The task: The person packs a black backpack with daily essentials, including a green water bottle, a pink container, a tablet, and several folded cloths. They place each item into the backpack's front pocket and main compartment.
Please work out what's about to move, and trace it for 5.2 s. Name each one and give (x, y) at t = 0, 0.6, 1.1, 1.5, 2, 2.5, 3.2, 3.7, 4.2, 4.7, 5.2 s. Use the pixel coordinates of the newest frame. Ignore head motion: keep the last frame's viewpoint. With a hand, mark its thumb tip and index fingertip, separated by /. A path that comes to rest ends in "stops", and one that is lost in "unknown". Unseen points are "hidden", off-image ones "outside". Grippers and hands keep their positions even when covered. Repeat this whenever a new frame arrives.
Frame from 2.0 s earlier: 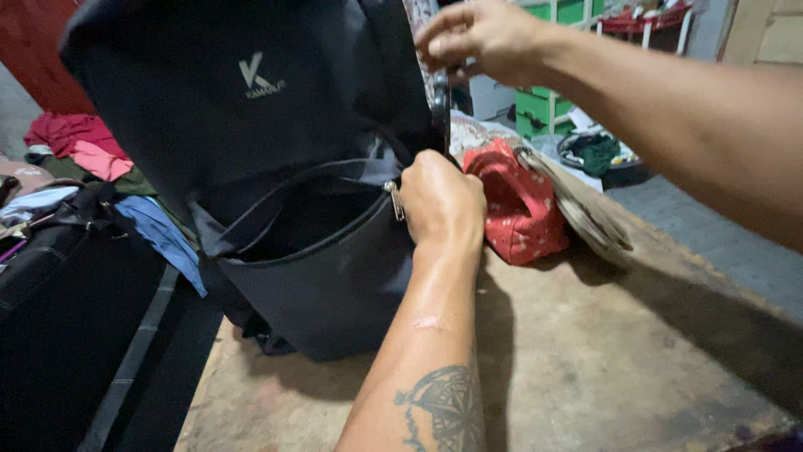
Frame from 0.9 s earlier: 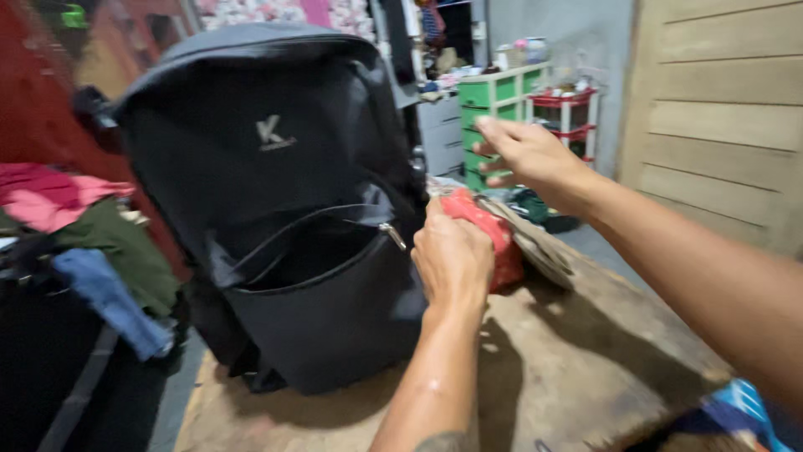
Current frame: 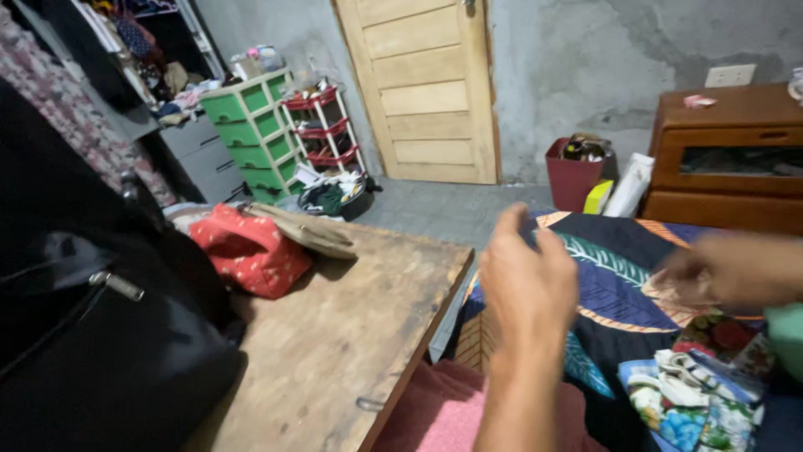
floral cloth and folded blue handkerchief bundle: (690, 402) (674, 360) (696, 340) (654, 284) (319, 261) (297, 313) (309, 304) stops
keys on a silver carabiner: hidden hidden (653, 385) (653, 385) hidden hidden hidden (683, 394) (680, 403) (508, 203) (15, 356)
left hand: (544, 228)/(520, 207) (533, 271)/(518, 259) (571, 335)/(562, 327) (545, 276)/(534, 268) (288, 266)/(273, 256) (277, 339)/(266, 334) (408, 270)/(389, 255) (644, 347)/(632, 328) (654, 382)/(627, 352) (510, 206)/(503, 198) (170, 305)/(192, 280)
right hand: (663, 298)/(656, 281) (691, 354)/(661, 329) (677, 275)/(657, 257) (628, 224)/(612, 206) (285, 250)/(279, 247) (296, 323)/(275, 303) (599, 357)/(599, 350) (696, 377)/(692, 354) (669, 376)/(678, 374) (491, 152)/(485, 159) (104, 210)/(128, 218)

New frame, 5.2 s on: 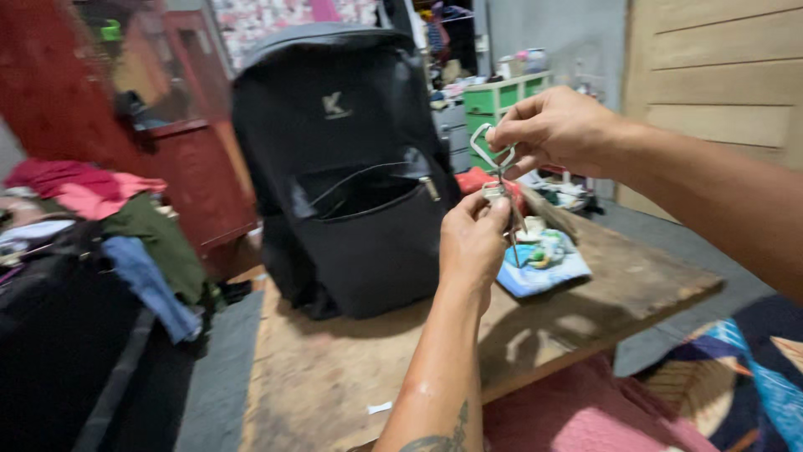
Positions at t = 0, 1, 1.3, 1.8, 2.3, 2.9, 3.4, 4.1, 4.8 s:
keys on a silver carabiner: (497, 173) (259, 201) (225, 203) (212, 192) (225, 180) (220, 188) (220, 214) (232, 218) (234, 228)
left hand: (506, 198)/(513, 192) (270, 198)/(272, 195) (209, 177)/(219, 177) (196, 173)/(206, 164) (217, 190)/(224, 185) (241, 232)/(244, 235) (230, 230)/(229, 241) (235, 228)/(231, 237) (237, 230)/(232, 239)
right hand: (495, 137)/(496, 146) (263, 188)/(274, 193) (250, 180)/(255, 188) (227, 195)/(237, 214) (209, 174)/(215, 166) (225, 179)/(216, 168) (230, 202)/(226, 202) (247, 210)/(230, 207) (236, 223)/(244, 225)

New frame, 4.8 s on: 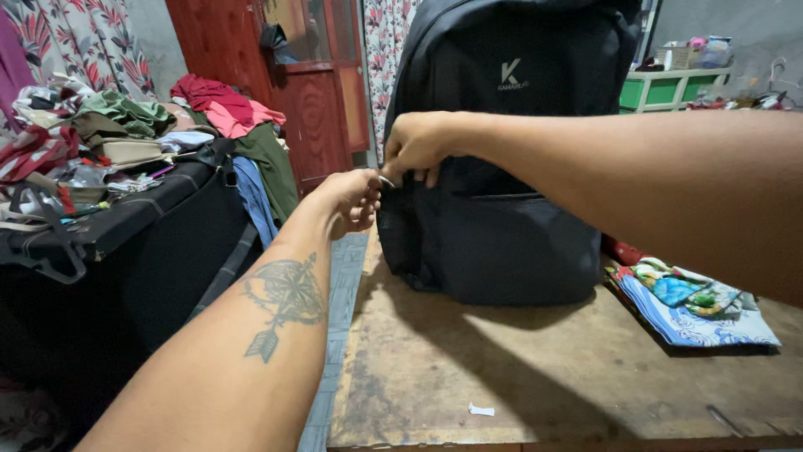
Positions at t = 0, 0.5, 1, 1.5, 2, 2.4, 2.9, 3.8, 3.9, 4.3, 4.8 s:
left hand: (382, 182)/(376, 190) (379, 176)/(380, 187) (384, 176)/(381, 188) (379, 177)/(379, 191) (544, 144)/(548, 156) outside outside unknown
right hand: (390, 175)/(394, 178) (397, 179)/(386, 171) (405, 180)/(398, 179) (410, 143)/(399, 151) (684, 142)/(659, 149) outside outside unknown

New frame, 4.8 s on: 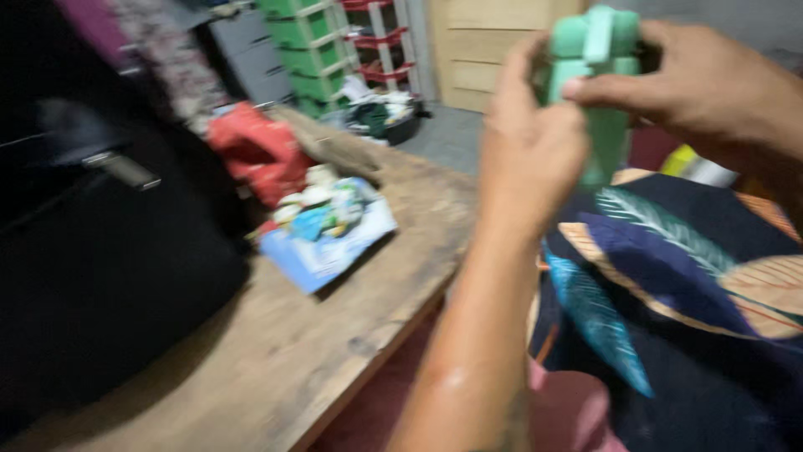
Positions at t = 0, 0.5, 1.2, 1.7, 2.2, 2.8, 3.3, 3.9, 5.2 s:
mint green water bottle: (597, 94) (45, 288) outside outside stops
round pink container: outside outside outside outside outside outside outside outside (332, 184)
left hand: (566, 102)/(547, 37) outside outside outside (273, 241)/(267, 215) outside outside outside (221, 282)/(220, 240)
right hand: (584, 96)/(578, 69) outside/(1, 232) outside (142, 350)/(164, 270) (291, 261)/(289, 208) outside outside outside (313, 212)/(330, 130)

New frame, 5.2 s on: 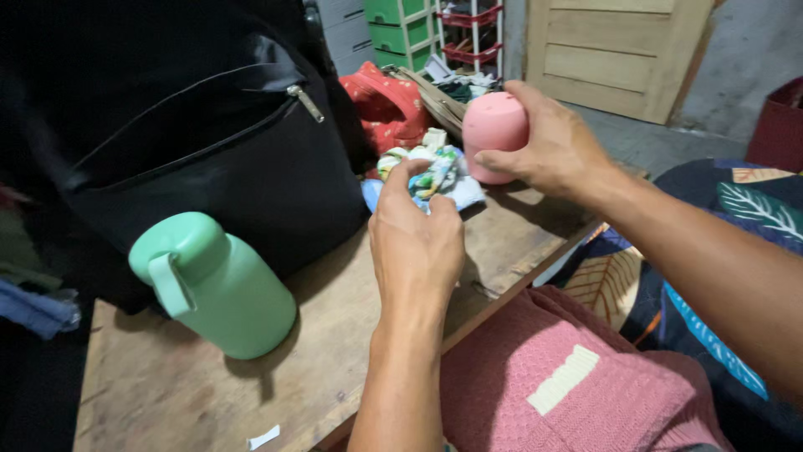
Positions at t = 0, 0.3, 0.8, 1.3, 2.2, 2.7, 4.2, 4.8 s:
round pink container: (496, 138) (439, 106) (354, 214) (340, 212) stops
white oblong case: hidden hidden hidden hidden hidden outside (593, 168) (549, 196)
phone in pink cartoon case: hidden hidden hidden hidden hidden outside (625, 139) (556, 162)
left hand: (434, 202)/(424, 169) (421, 238)/(411, 191) (326, 254)/(303, 220) (672, 143)/(651, 98) outside outside (576, 126)/(547, 139) (524, 147)/(451, 166)
right hand: (484, 160)/(512, 84) (423, 145)/(446, 53) (353, 259)/(351, 147) (653, 148)/(661, 34) outside outside (623, 161)/(604, 106) (530, 152)/(530, 128)

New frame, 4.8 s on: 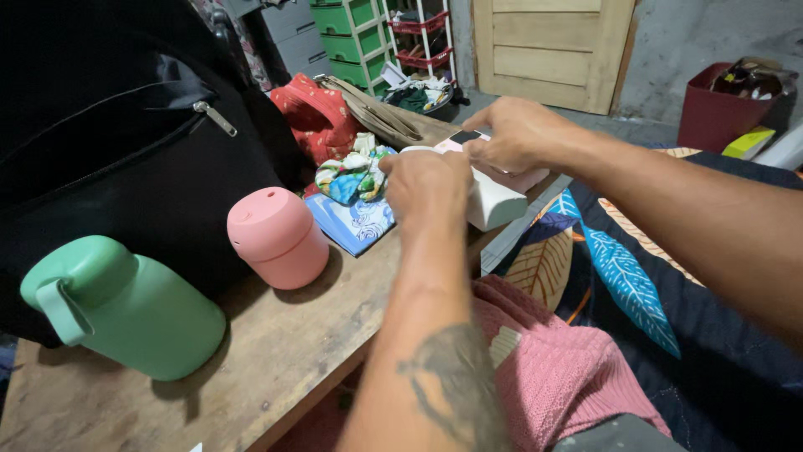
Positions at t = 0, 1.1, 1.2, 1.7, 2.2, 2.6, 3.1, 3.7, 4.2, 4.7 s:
navy mesh pouch with yellow tag: hidden outside outside outside outside outside (642, 30) (364, 71) (358, 78) (359, 71)
left hand: (459, 148)/(393, 172) outside outside outside outside outside outside (348, 87)/(300, 66) (358, 93)/(303, 72) (439, 78)/(407, 35)
right hand: (469, 152)/(468, 128) outside outside outside outside outside (645, 18)/(635, 11) (359, 52)/(347, 37) (344, 73)/(341, 53) (388, 15)/(397, 26)

